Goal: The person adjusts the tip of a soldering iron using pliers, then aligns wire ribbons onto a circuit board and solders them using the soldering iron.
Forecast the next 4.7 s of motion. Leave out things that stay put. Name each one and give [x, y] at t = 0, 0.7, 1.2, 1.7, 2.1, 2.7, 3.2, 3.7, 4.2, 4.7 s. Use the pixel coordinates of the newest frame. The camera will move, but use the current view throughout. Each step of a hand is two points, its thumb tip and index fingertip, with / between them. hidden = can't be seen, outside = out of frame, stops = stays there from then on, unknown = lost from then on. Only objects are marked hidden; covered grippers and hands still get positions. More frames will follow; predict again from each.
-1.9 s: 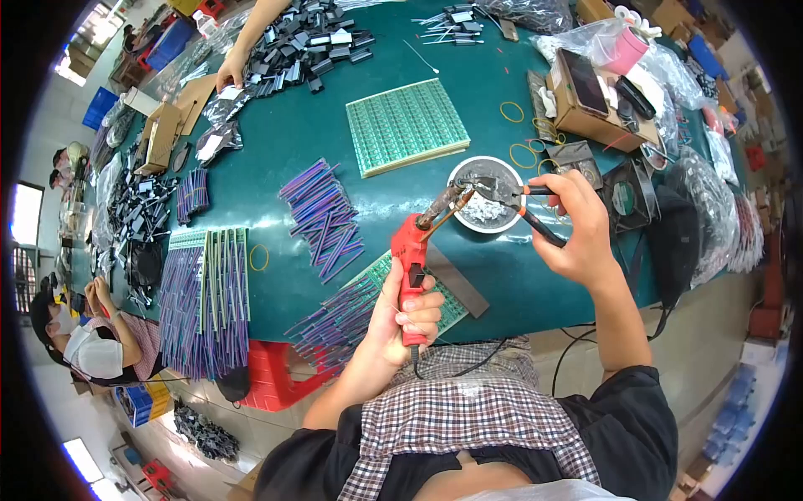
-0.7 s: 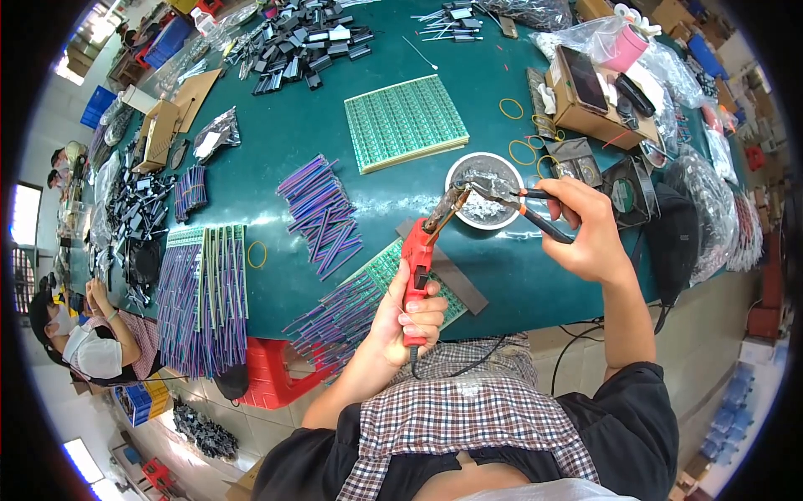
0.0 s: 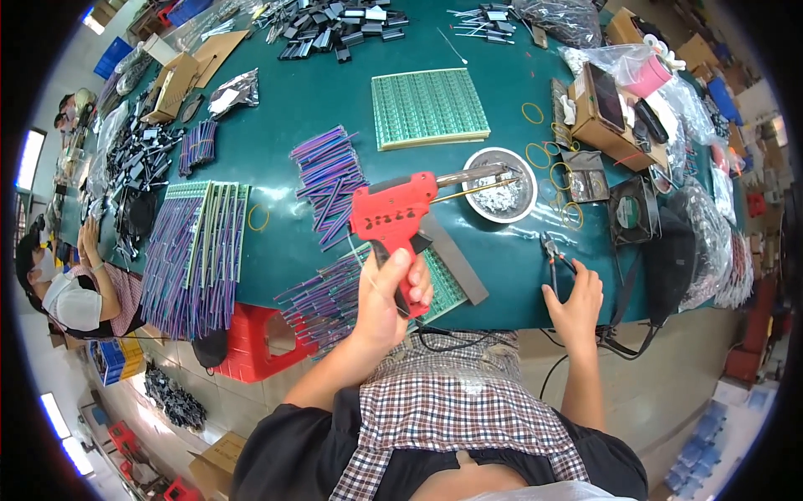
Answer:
red soldering gun: [395, 210] [554, 278] [598, 279] [463, 231] [487, 242] [459, 244] [456, 244] [515, 303] [500, 303] [502, 300]
multicolored wire ribbon: hidden [343, 236] [343, 236] [343, 236] [343, 236] [343, 236] [343, 236] [368, 226] [359, 247] [354, 254]
left hand: [398, 247]/[410, 251] [510, 343]/[522, 282] [422, 326]/[412, 263] [419, 332]/[419, 268] [411, 343]/[415, 276] [397, 356]/[400, 290] [391, 338]/[389, 285] [362, 230]/[354, 224] [358, 248]/[351, 247] [368, 250]/[354, 255]
right hand: [550, 290]/[576, 262] [521, 322]/[532, 256] [547, 296]/[573, 253] [457, 257]/[471, 224] [457, 259]/[479, 230] [435, 266]/[455, 230] [447, 264]/[460, 234] [464, 346]/[489, 296] [472, 341]/[479, 292] [465, 341]/[466, 323]

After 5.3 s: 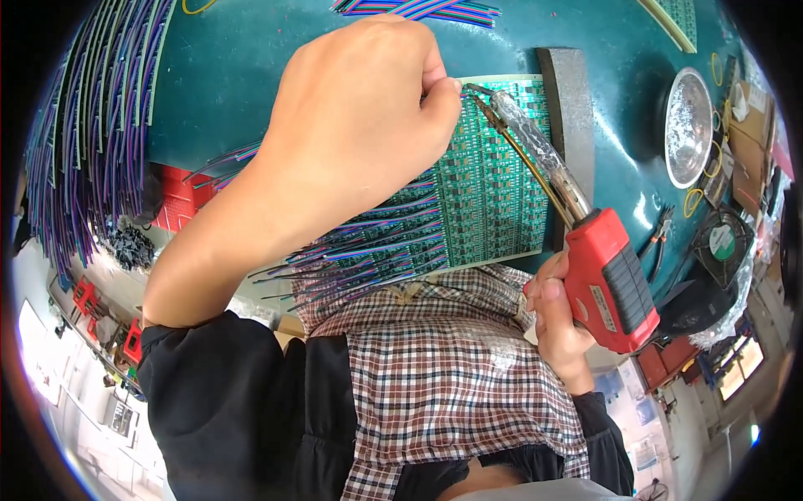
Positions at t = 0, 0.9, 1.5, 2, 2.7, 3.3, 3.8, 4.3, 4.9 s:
red soldering gun: [604, 263] [613, 267] [616, 270] [613, 271] [613, 274] [619, 278] [610, 274] [624, 277] [627, 282]
multicolored wire ribbon: [460, 89] [462, 93] hidden hidden hidden hidden hidden [458, 92] [411, 100]
left hand: [445, 81]/[408, 85] [449, 82]/[412, 86] [445, 84]/[412, 95] [444, 84]/[406, 97] [447, 83]/[411, 100] [436, 86]/[403, 102] [447, 88]/[415, 101] [451, 86]/[413, 90] [433, 11]/outside
right hand: [530, 284]/[538, 271] [545, 289]/[556, 274] [544, 291]/[558, 282] [543, 293]/[554, 280] [545, 294]/[558, 288] [547, 297]/[560, 283] [544, 294]/[558, 285] [550, 295]/[563, 287] [556, 297]/[567, 290]

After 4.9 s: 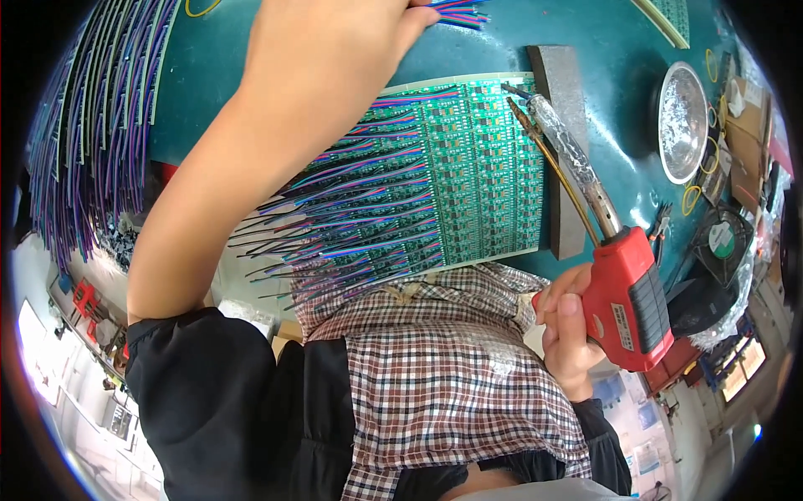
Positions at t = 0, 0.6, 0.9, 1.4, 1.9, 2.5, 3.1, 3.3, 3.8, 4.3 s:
red soldering gun: [626, 279] [630, 281] [629, 283] [626, 282] [608, 275] [598, 266] [601, 269] stops
multicolored wire ribbon: [439, 8] [376, 24] [410, 69] [409, 102] [412, 111] [415, 112] stops
left hand: [429, 13]/outside [403, 20]/[388, 13] [418, 75]/[409, 59] [420, 102]/[407, 83] [441, 98]/[407, 99] stops
right hand: [554, 295]/[565, 289] [562, 295]/[570, 291] [562, 295]/[570, 292] [557, 298]/[566, 288] [540, 297]/[551, 268] [530, 293]/[538, 278] [536, 291]/[543, 284] [533, 295]/[541, 283] [542, 297]/[550, 283] [539, 295]/[550, 287]

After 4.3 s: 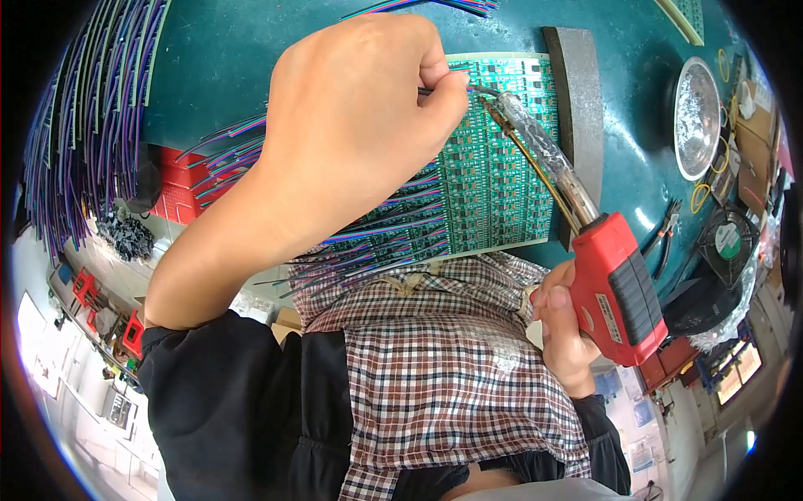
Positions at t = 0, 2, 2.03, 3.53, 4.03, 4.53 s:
red soldering gun: [611, 269] [634, 287] [634, 287] [610, 275] [608, 276] [613, 281]
multicolored wire ribbon: [425, 91] [465, 88] stops
multicolored wire ribbon: hidden [434, 29] [434, 47] [469, 101] stops
left hand: [454, 76]/[413, 84] [475, 38]/[452, 25] [468, 51]/[446, 40] [448, 86]/[412, 94] stops
right hand: [545, 289]/[557, 281] [564, 297]/[571, 290] [564, 298]/[571, 291] [545, 293]/[556, 283] [543, 296]/[552, 287] [547, 300]/[556, 286]

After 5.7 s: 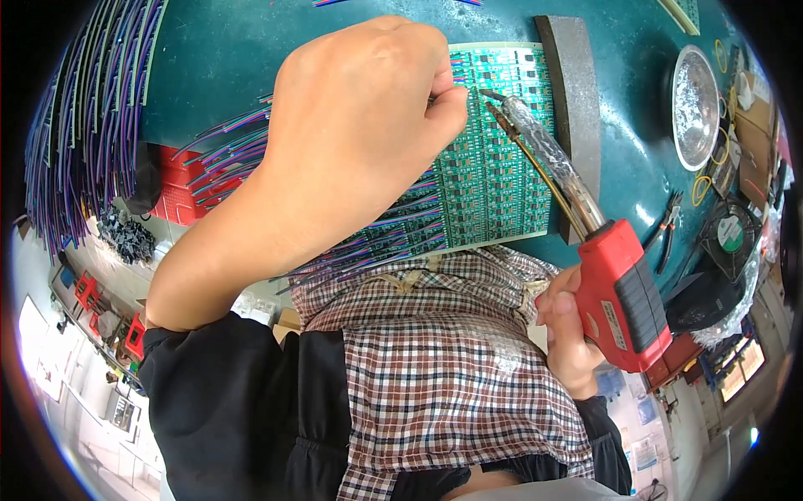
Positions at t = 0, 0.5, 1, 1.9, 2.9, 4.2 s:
red soldering gun: [617, 276] [614, 279] [619, 280] [618, 279] [633, 281] [612, 284]
multicolored wire ribbon: [433, 98] [429, 94] [430, 96] [435, 102] [431, 101] [458, 91]

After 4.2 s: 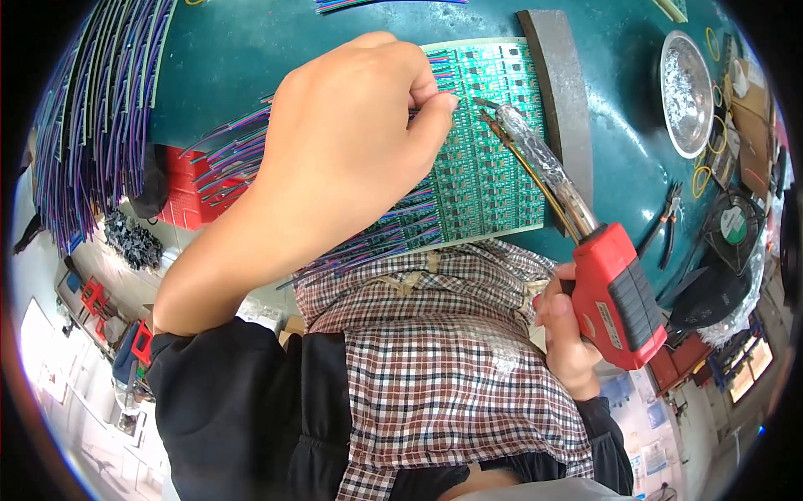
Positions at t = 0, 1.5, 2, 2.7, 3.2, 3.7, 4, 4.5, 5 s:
multicolored wire ribbon: [414, 111] [457, 106] [457, 108] [421, 113] stops
right hand: [545, 299]/[557, 272] [545, 294]/[554, 285] [542, 293]/[553, 287] [543, 295]/[552, 289] [540, 295]/[551, 292] [544, 299]/[553, 289] [542, 299]/[550, 293] [544, 299]/[551, 291] [550, 296]/[564, 287]

